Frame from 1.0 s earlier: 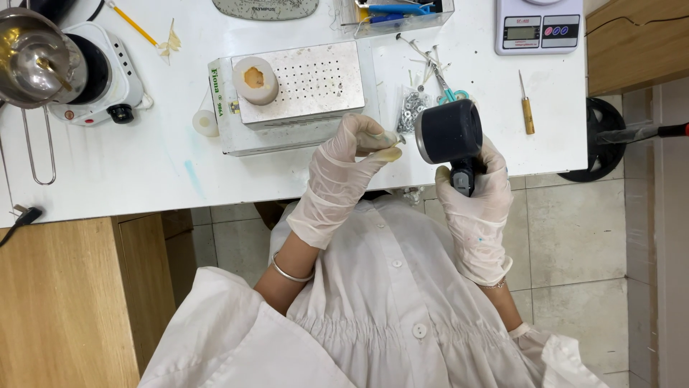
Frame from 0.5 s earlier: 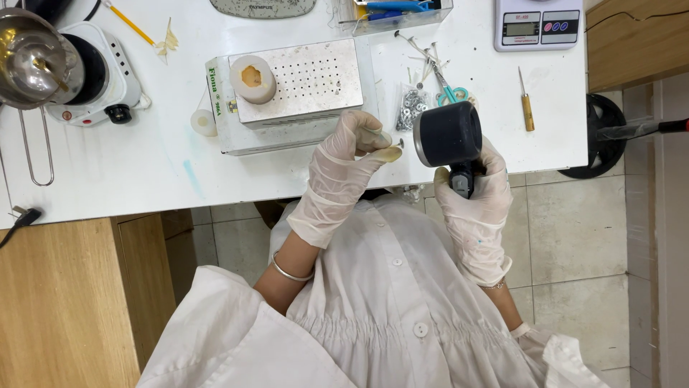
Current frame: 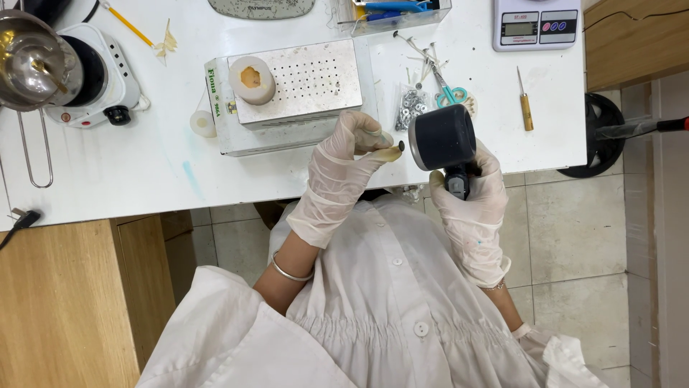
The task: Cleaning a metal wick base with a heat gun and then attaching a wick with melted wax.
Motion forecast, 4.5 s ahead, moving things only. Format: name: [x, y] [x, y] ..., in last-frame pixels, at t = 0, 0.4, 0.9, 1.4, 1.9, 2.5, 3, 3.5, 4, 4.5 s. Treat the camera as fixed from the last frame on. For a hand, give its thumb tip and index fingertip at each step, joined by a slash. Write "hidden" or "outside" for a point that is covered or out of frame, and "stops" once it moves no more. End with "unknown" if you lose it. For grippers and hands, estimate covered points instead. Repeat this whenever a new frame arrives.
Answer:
black handheld heat gun: [446, 143] [451, 140] [446, 141] [452, 141] [452, 145] [454, 145] [455, 144] [450, 145] [456, 147] [463, 145]
small metal wick base: [401, 145] [399, 138] [396, 138] [401, 144] [400, 146] [398, 138] [400, 143] [403, 153] [404, 142] [414, 158]
left hand: [398, 152]/[374, 130] [394, 149]/[374, 132] [386, 148]/[374, 125] [395, 156]/[377, 131] [393, 155]/[378, 131] [392, 154]/[377, 133] [391, 154]/[385, 126] [399, 163]/[386, 132] [397, 157]/[386, 131] [412, 166]/[398, 140]
right hand: [434, 176]/[460, 143] [442, 172]/[469, 140] [437, 173]/[464, 141] [442, 173]/[469, 140] [440, 178]/[466, 144] [442, 175]/[470, 145] [443, 175]/[470, 145] [440, 177]/[467, 146] [445, 178]/[472, 149] [454, 178]/[478, 147]

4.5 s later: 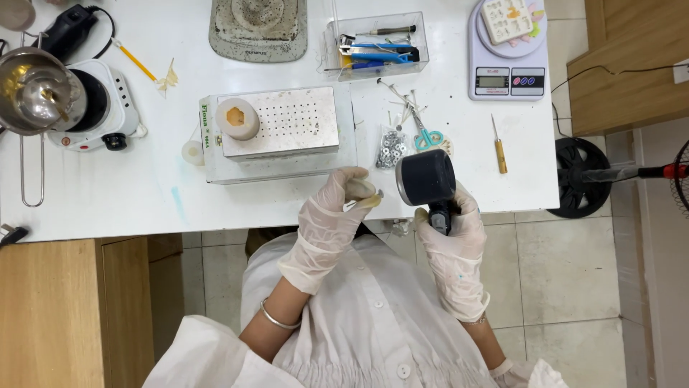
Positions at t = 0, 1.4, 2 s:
black handheld heat gun: [428, 183] [425, 170] [413, 164]
small metal wick base: [380, 194] [377, 168] [364, 157]
left hand: [378, 202]/[365, 177] [372, 179]/[360, 154] [357, 165]/[348, 144]
right hand: [420, 214]/[443, 185] [412, 202]/[437, 173] [408, 193]/[431, 163]

